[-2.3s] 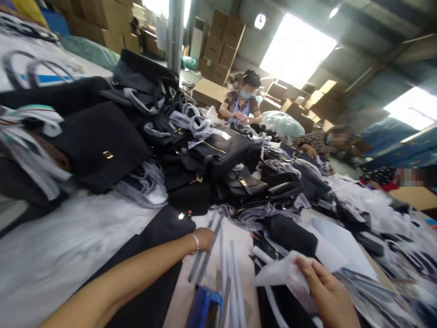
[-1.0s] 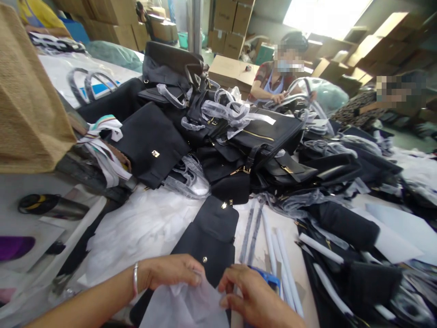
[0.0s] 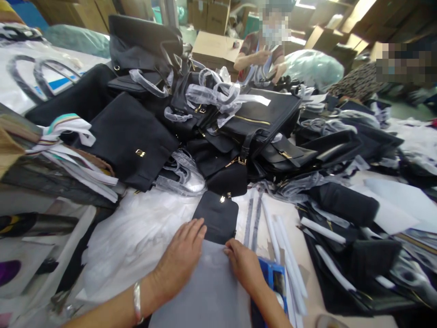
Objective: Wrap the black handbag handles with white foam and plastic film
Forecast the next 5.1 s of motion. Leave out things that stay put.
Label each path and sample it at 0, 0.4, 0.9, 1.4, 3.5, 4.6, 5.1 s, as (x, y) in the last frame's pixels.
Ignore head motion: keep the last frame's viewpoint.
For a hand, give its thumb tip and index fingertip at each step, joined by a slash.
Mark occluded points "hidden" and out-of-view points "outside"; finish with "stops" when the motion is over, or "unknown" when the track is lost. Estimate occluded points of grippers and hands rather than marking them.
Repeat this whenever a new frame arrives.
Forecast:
translucent white wrapping sheet: (205, 293) (202, 275) (205, 261) (200, 262) (195, 258) (199, 260) (199, 244)
white foam tube: (271, 232) (271, 232) (271, 232) (275, 227) (178, 231) (206, 232) (240, 228)
left hand: (199, 250)/(208, 231) (208, 285)/(219, 254) (208, 287)/(220, 256) (211, 290)/(224, 253) (216, 267)/(224, 245) (214, 265)/(217, 238) (214, 262)/(219, 240)
right hand: (229, 248)/(227, 251) (226, 244)/(225, 244) (247, 236)/(242, 230) (274, 230)/(277, 229) (187, 235)/(179, 229) (214, 230)/(212, 226) (241, 225)/(241, 226)

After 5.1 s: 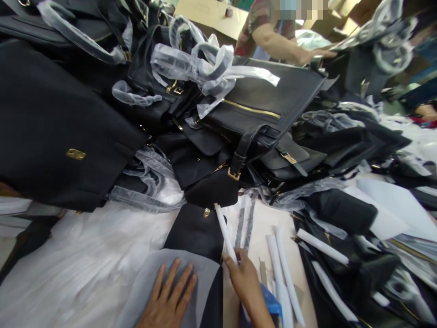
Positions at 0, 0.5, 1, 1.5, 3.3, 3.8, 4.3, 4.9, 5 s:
translucent white wrapping sheet: (171, 287) (179, 287) (177, 290) (175, 290) hidden (171, 287) (170, 294) (168, 303) (167, 303)
white foam tube: (229, 244) (234, 250) (221, 255) (206, 255) hidden (213, 257) (156, 289) (191, 257) (190, 257)
left hand: (192, 311)/(199, 278) (197, 325)/(200, 275) outside/(200, 277) outside/(200, 278) unknown
right hand: (230, 253)/(230, 252) (226, 258)/(222, 259) (222, 267)/(218, 265) (217, 272)/(216, 270) unknown

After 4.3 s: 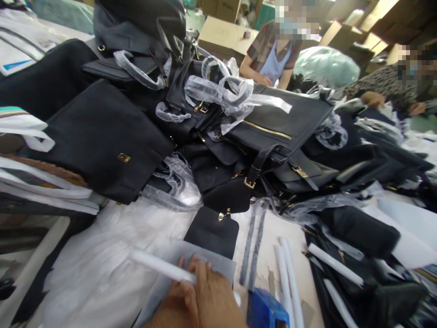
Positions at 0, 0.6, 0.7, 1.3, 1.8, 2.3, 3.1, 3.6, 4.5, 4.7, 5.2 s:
translucent white wrapping sheet: (186, 284) (185, 290) (184, 291) (179, 287) (189, 294) (190, 287) (196, 297) (195, 301) outside outside (176, 326)
black flap bag with gold clasp: (206, 251) (206, 251) (206, 251) (206, 251) (206, 251) (206, 251) (203, 259) (201, 266) outside outside outside
white foam tube: (179, 274) (205, 254) (205, 254) (201, 260) (205, 253) (204, 254) (206, 257) (205, 257) hidden hidden hidden
right hand: (192, 285)/(193, 266) (219, 261)/(210, 254) (219, 260)/(211, 254) (212, 267)/(203, 257) (218, 259)/(211, 252) (218, 261)/(211, 260) (221, 212)/(224, 218) (221, 213)/(229, 210) (209, 281)/(213, 290) (207, 293)/(212, 304) (203, 302)/(206, 315)

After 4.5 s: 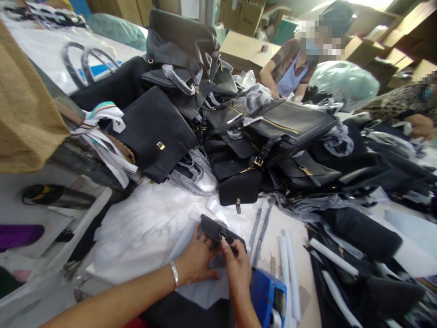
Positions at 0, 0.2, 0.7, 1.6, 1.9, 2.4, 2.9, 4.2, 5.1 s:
translucent white wrapping sheet: (201, 278) (197, 276) (196, 273) (190, 273) (185, 273) (183, 274) (185, 277) (189, 281) (191, 282)
black flap bag with gold clasp: (208, 272) (203, 282) (195, 296) (184, 291) (182, 284) (183, 276) (185, 274) (189, 265) (185, 274)
left hand: (221, 278)/(228, 244) (222, 279)/(229, 247) (210, 263)/(213, 260) (186, 247)/(186, 238) (183, 247)/(185, 245) (182, 244)/(185, 247) (186, 242)/(191, 253) (190, 248)/(196, 254) (189, 252)/(196, 255)
right hand: (225, 241)/(227, 250) (223, 250)/(225, 261) (218, 257)/(220, 269) (214, 262)/(213, 268) (210, 263)/(210, 266) (206, 270)/(206, 269) (209, 276)/(208, 269) (209, 277)/(209, 257) (213, 272)/(211, 265)

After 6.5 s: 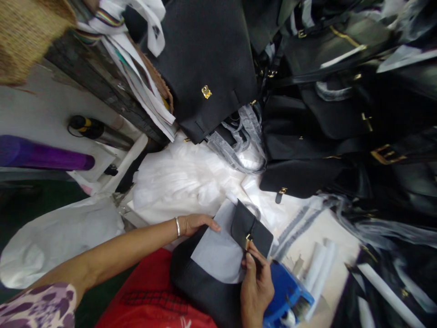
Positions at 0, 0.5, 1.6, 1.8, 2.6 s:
translucent white wrapping sheet: (218, 254) (215, 252) hidden hidden (223, 262)
right hand: (249, 258)/(250, 251) (233, 259)/(235, 245) unknown

